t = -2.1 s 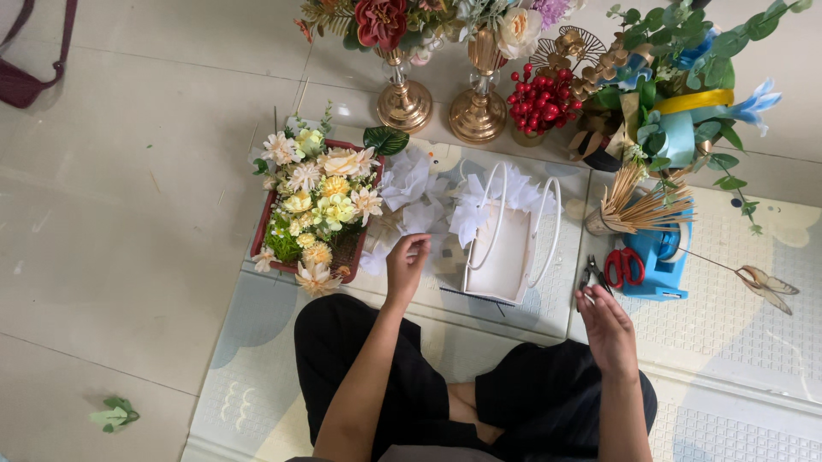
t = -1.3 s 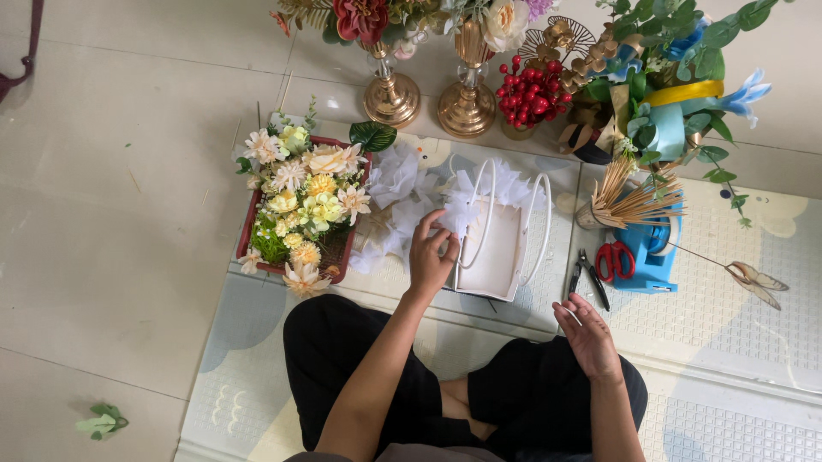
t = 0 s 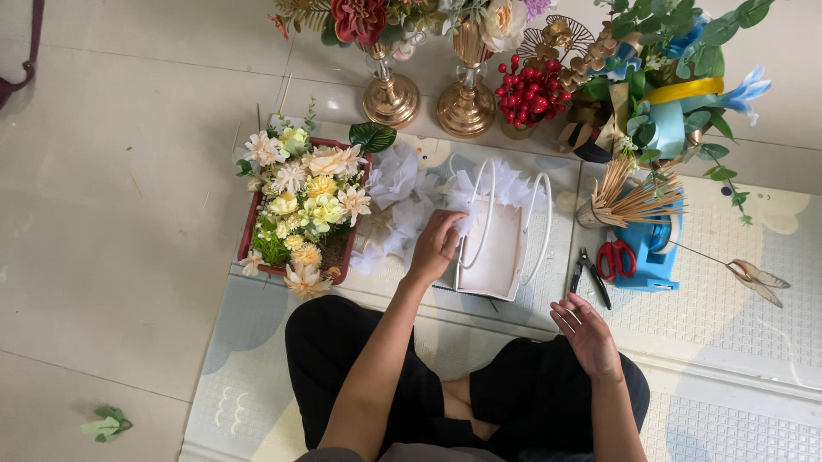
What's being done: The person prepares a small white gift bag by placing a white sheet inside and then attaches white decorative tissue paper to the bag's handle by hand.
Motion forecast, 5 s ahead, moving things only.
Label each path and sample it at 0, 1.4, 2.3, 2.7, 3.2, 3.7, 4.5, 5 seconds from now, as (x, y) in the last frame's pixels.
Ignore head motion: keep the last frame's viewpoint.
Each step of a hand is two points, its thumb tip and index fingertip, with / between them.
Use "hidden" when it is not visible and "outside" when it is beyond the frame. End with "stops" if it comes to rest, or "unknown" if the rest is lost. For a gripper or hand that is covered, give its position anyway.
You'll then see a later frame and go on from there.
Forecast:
white tissue paper flower on a stick: (374, 239) (374, 239) (374, 239) (374, 239) (376, 232) (361, 238) (355, 241) (362, 243)
left hand: (453, 230)/(465, 218) (359, 248)/(361, 241) (369, 252)/(350, 254) (373, 246)/(366, 241) (367, 243)/(366, 242) (367, 225)/(371, 228) (378, 219)/(375, 221) (383, 232)/(367, 208)
right hand: (583, 308)/(569, 296) (583, 307)/(568, 295) (581, 305)/(567, 293) (580, 306)/(566, 294) (580, 306)/(567, 294) (563, 323)/(546, 320) (407, 243)/(408, 237) (407, 251)/(411, 256)

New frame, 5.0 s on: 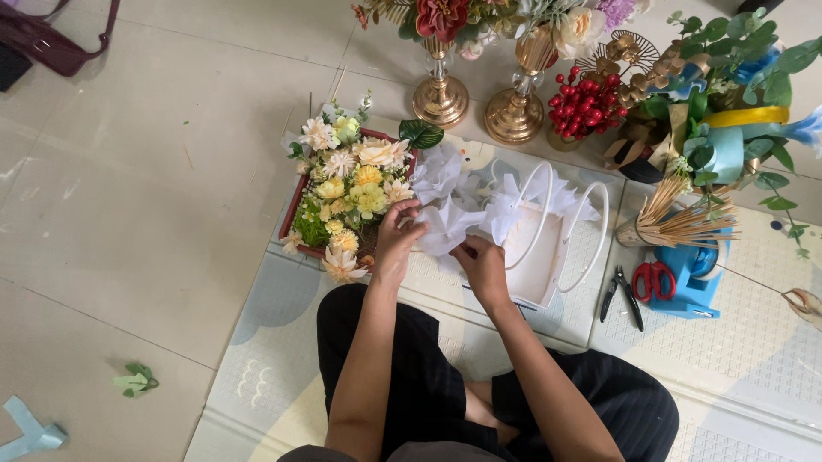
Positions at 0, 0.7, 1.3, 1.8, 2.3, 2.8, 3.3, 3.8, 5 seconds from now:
white tissue paper flower on a stick: (446, 226) (440, 221) (446, 222) (453, 228) (461, 226) (454, 227) (450, 229) (448, 233) (488, 249)
left hand: (431, 226)/(418, 202) (466, 222)/(461, 225) (457, 209)/(450, 211) (464, 253)/(462, 244) (468, 245)/(462, 234) (466, 223)/(462, 232) (468, 256)/(468, 250) (472, 242)/(475, 235) (500, 255)/(492, 239)
right hand: (450, 249)/(454, 254) (455, 251)/(452, 247) (455, 258)/(453, 253) (457, 260)/(455, 258) (463, 264)/(462, 261) (465, 262)/(465, 258) (464, 262)/(465, 260) (524, 320)/(513, 306) (506, 256)/(505, 246)

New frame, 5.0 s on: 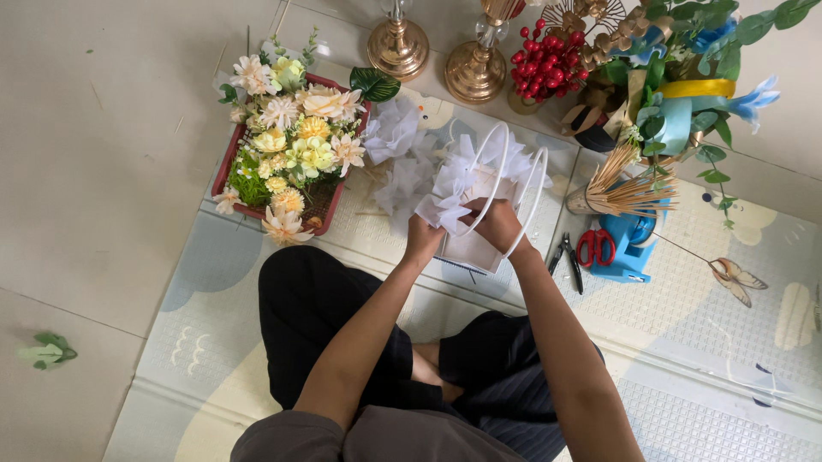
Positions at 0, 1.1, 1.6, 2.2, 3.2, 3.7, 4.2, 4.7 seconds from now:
white tissue paper flower on a stick: (405, 185) (405, 185) (405, 185) (405, 185) (401, 187) (375, 170) (383, 157) (407, 144)
left hand: (455, 217)/(449, 200) (449, 205)/(442, 194) (436, 195)/(440, 191) (405, 200)/(407, 198) (388, 190)/(385, 194) (375, 175)/(370, 182) (385, 169)/(386, 177) (402, 180)/(395, 166)
right hand: (461, 218)/(461, 207) (461, 218)/(457, 213) (466, 217)/(462, 214) (474, 218)/(467, 205) (536, 281)/(528, 275) (448, 276)/(436, 269) (411, 202)/(414, 174) (425, 188)/(421, 185)

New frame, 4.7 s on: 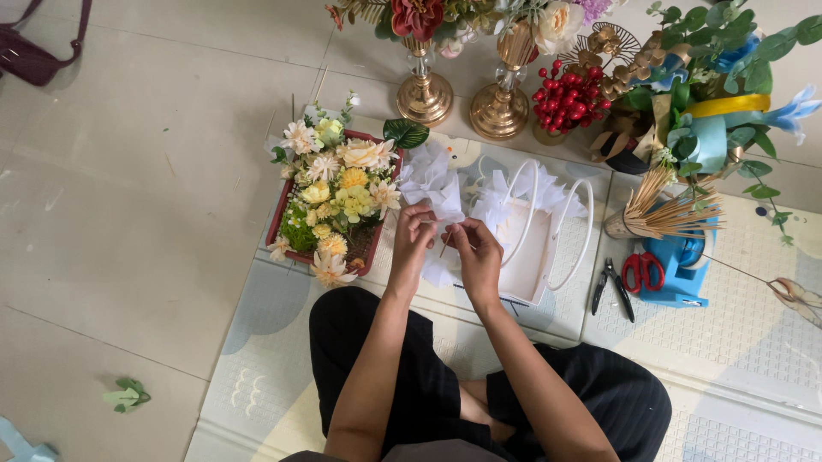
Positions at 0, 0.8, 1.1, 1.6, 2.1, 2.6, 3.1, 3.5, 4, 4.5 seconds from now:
white tissue paper flower on a stick: (439, 199) (439, 207) (447, 207) (453, 208) (456, 206) (465, 218) (448, 212) (442, 216) (441, 217) (447, 221)
left hand: (436, 221)/(429, 209) (450, 222)/(418, 184) (439, 211)/(435, 205) (457, 232)/(446, 234) (450, 227)/(433, 207) (460, 236)/(460, 232) (421, 227)/(418, 201) (465, 241)/(457, 215) (463, 220)/(449, 226) (469, 219)/(455, 230)
right hand: (457, 227)/(454, 224) (456, 235)/(452, 228) (455, 235)/(453, 227) (461, 231)/(461, 224) (460, 232)/(459, 224) (456, 238)/(458, 230) (461, 232)/(458, 225) (455, 239)/(450, 235) (454, 246)/(450, 243) (450, 235)/(449, 238)

